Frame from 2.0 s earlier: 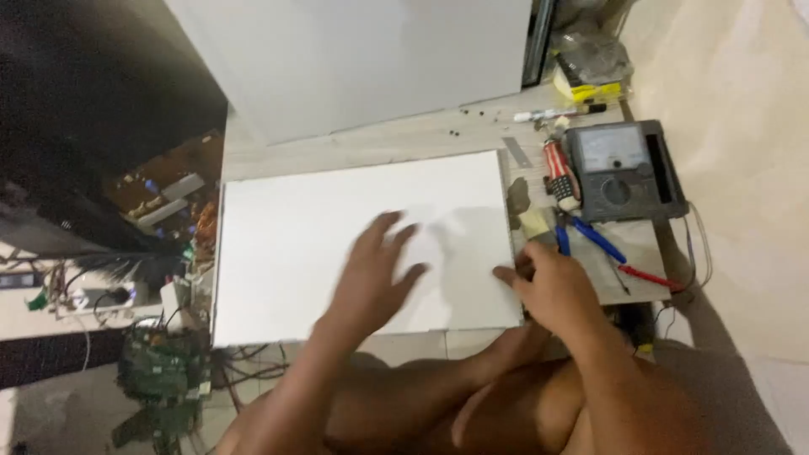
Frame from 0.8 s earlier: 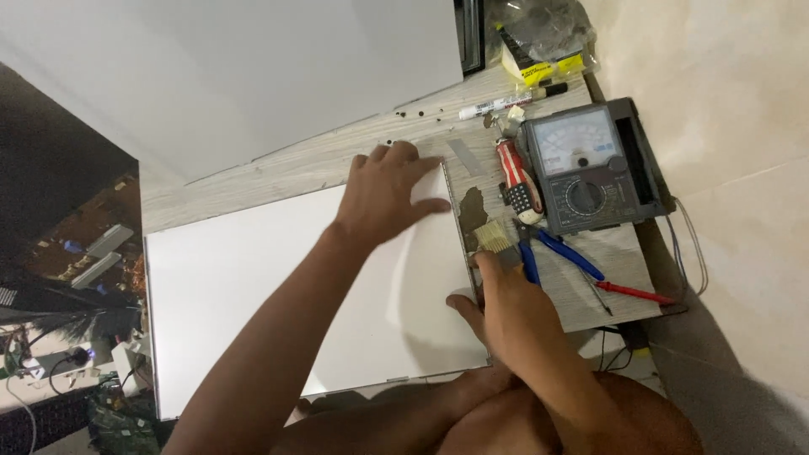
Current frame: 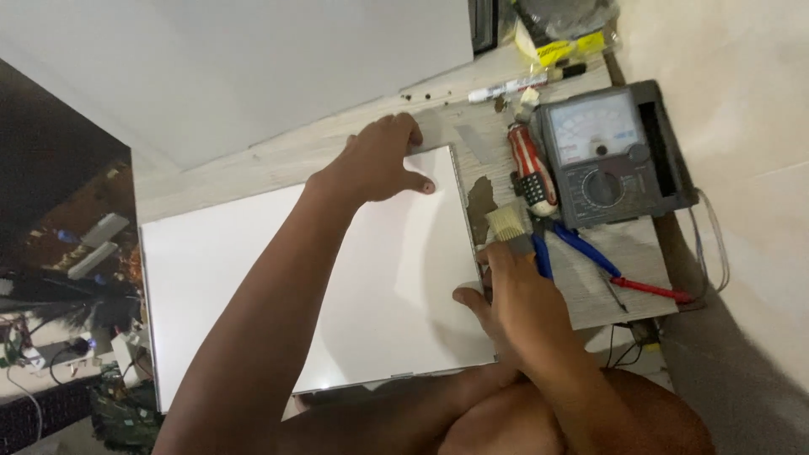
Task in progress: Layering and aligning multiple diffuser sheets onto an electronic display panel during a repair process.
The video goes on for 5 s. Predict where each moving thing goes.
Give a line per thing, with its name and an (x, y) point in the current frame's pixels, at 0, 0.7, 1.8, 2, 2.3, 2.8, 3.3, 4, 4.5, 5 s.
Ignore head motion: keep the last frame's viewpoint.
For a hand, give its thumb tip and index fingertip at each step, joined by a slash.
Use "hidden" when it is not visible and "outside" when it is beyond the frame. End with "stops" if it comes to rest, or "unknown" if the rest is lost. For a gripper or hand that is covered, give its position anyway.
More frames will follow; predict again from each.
metal-backed display panel frame: (322, 281) (326, 291) (323, 330) (326, 329) (333, 332) (338, 340) (279, 335) (267, 335) (262, 355) (254, 397)
clear acrylic plate: (322, 281) (326, 291) (323, 330) (326, 329) (333, 332) (338, 340) (279, 335) (267, 335) (262, 355) (254, 397)
white flexible backlight sheet: (322, 281) (326, 291) (323, 330) (326, 329) (333, 332) (338, 340) (279, 335) (267, 335) (262, 355) (254, 397)
left hand: (426, 193)/(413, 147) (445, 178)/(430, 166) (437, 224)/(435, 215) (438, 230)/(440, 216) (437, 230)/(442, 218) (443, 216)/(445, 219) (449, 217)/(441, 224) (443, 228)/(434, 226) (437, 269)/(429, 263) (448, 344)/(450, 318)
right hand: (461, 296)/(486, 261) (462, 252)/(482, 243) (473, 256)/(463, 265) (471, 256)/(464, 267) (470, 252)/(468, 274) (470, 254)/(463, 274) (466, 255)/(460, 272) (466, 265)/(459, 267) (469, 288)/(466, 294) (489, 327)/(493, 326)

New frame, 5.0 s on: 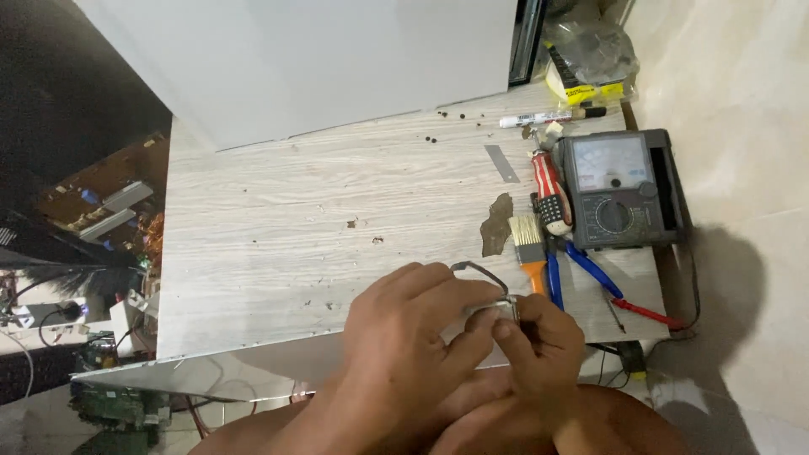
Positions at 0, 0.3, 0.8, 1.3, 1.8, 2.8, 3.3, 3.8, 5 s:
metal-backed display panel frame: (291, 364) (287, 375) (289, 363) (278, 372) (354, 325) (429, 299) (379, 285) (353, 303) (341, 263)
clear acrylic plate: (291, 364) (287, 375) (289, 363) (278, 372) (354, 325) (429, 299) (379, 285) (353, 303) (341, 263)
white flexible backlight sheet: (291, 364) (287, 375) (289, 363) (278, 372) (354, 325) (429, 299) (379, 285) (353, 303) (341, 263)
left hand: (486, 319)/(491, 295) (494, 343)/(502, 316) (502, 358)/(485, 333) (461, 337)/(448, 308) (162, 374)/(190, 366) outside outside (86, 320)/(87, 311) (158, 270)/(162, 264)
right hand: (502, 328)/(506, 328) (494, 337)/(499, 321) (489, 334)/(494, 328) (479, 324)/(491, 324) (502, 303)/(510, 316) (593, 284)/(592, 268) (574, 247)/(544, 230) unknown

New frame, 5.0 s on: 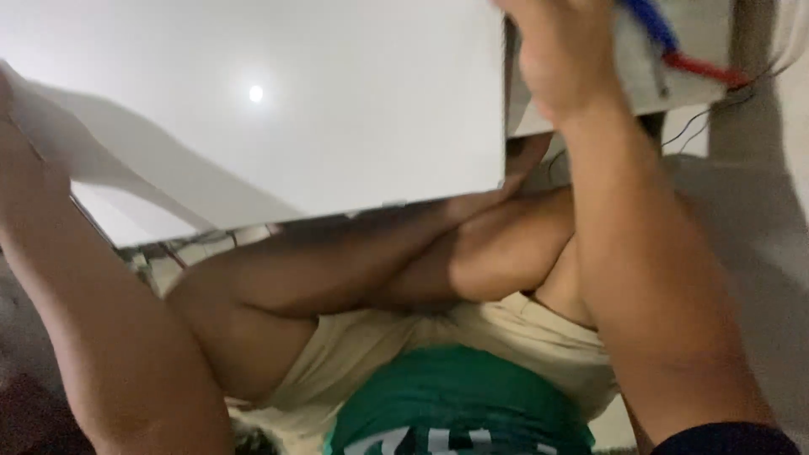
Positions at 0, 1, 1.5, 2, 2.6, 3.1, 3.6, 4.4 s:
metal-backed display panel frame: (278, 88) (294, 100) stops
clear acrylic plate: (278, 88) (297, 97) stops
white flexible backlight sheet: (278, 88) (294, 100) stops
thin metal screwdriver shaft: (657, 70) (657, 70) (657, 70) (657, 70) (637, 66) (611, 102) (596, 162) (575, 168)
left hand: (34, 117)/(41, 112) (154, 126)/(139, 106) (378, 210)/(389, 213) (364, 204)/(366, 205) (362, 203)/(365, 203) (390, 196)/(394, 197) (405, 204)/(409, 208) (395, 200)/(399, 196)
right hand: outside (555, 13)/outside (700, 63)/(668, 86) (639, 86)/(608, 123) (639, 88)/(657, 88) (622, 154)/(611, 135) (554, 165)/(551, 157) (545, 172)/(547, 166)

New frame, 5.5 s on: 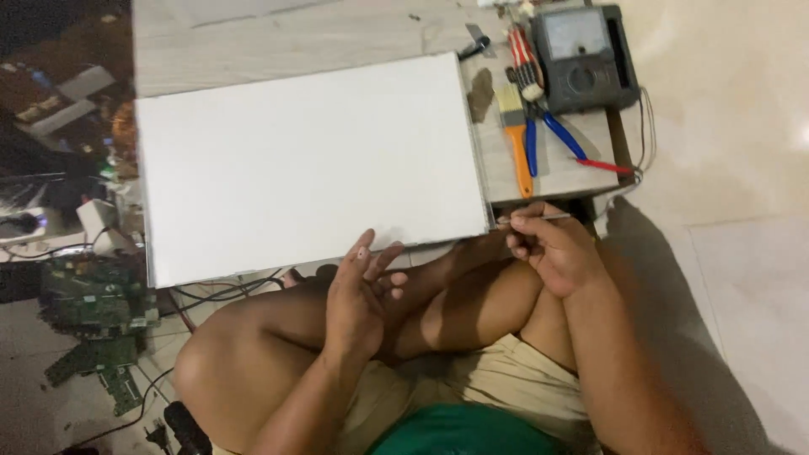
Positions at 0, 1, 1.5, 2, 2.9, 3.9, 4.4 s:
clear acrylic plate: (310, 164) (267, 81) (170, 96) (164, 87) (141, 89) (146, 93) (142, 83)
white flexible backlight sheet: (313, 168) (313, 168) (313, 168) (313, 168) (313, 168) (313, 168) (299, 151)
thin metal screwdriver shaft: (537, 219) (550, 141) (545, 162) (524, 156) stops
left hand: (360, 249)/(368, 233) (231, 175)/(230, 122) (136, 186)/(124, 110) (115, 180)/(98, 104) (115, 194)/(86, 116) (101, 189)/(78, 108) (99, 191)/(72, 109)
right hand: (513, 220)/(517, 218) (546, 151)/(555, 153) (572, 158)/(569, 156) (528, 184)/(520, 171) (491, 182)/(493, 161) (508, 177)/(502, 159) (524, 157)/(504, 152)

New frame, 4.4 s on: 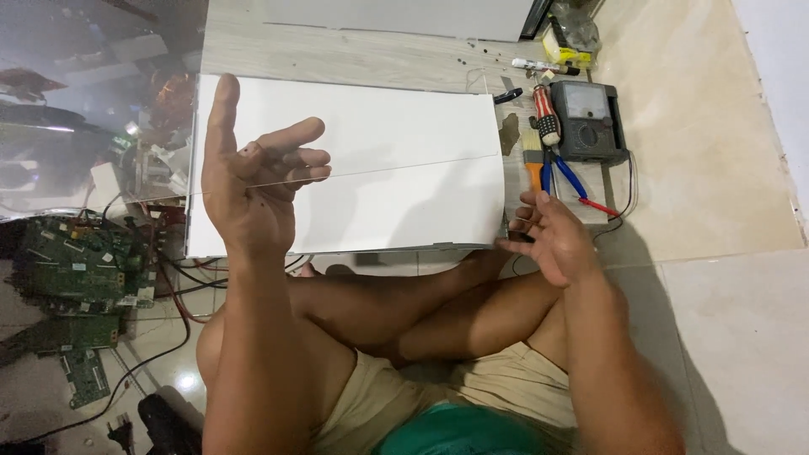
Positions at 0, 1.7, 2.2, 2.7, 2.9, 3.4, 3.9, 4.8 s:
clear acrylic plate: (247, 82) outside outside outside outside outside outside (104, 37)
white flexible backlight sheet: (348, 167) (404, 118) (482, 141) (448, 181) (437, 193) (405, 171) (396, 165) (393, 155)
left hand: (244, 146)/(228, 82) (84, 203)/(5, 129) (98, 185)/(13, 115) (147, 176)/(79, 91) (147, 157)/(71, 64) (165, 136)/(98, 59) (152, 135)/(72, 57) (168, 140)/(103, 52)
right hand: (544, 197)/(524, 194) (572, 57)/(583, 56) (590, 51)/(600, 43) unknown

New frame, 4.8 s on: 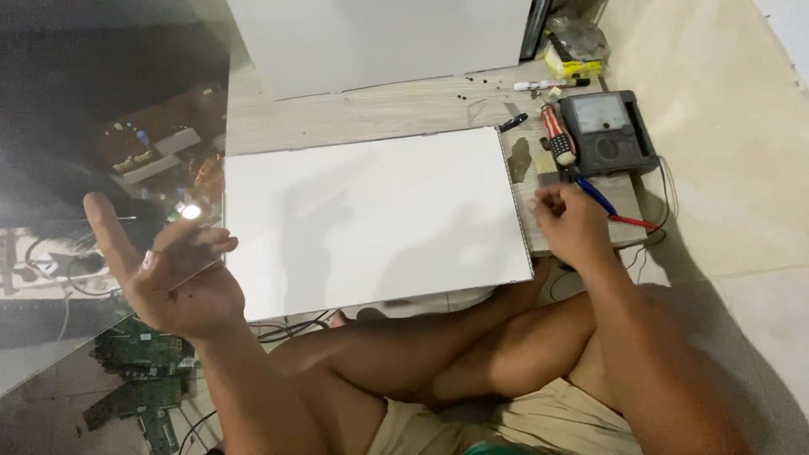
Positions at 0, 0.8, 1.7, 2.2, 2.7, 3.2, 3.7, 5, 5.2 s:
metal-backed display panel frame: (373, 224) (378, 219) (368, 231) (361, 231) (349, 221) stops
clear acrylic plate: (89, 190) (204, 188) (197, 177) (190, 173) (329, 207) (338, 229) stops
white flexible backlight sheet: (373, 224) (378, 219) (368, 231) (361, 231) (349, 221) stops
left hand: (150, 263)/(94, 197) (201, 244)/(181, 182) (213, 243)/(196, 183) (248, 241)/(235, 180) (344, 263)/(339, 218) (339, 273)/(339, 240) (343, 271)/(340, 236) (349, 278)/(361, 258) (337, 294)/(346, 279)
right hand: (534, 208)/(541, 202) (501, 262)/(521, 251) (497, 265)/(517, 252) (493, 261)/(512, 249) (507, 247)/(510, 239) (518, 231)/(500, 232) (509, 236)/(503, 225) stops

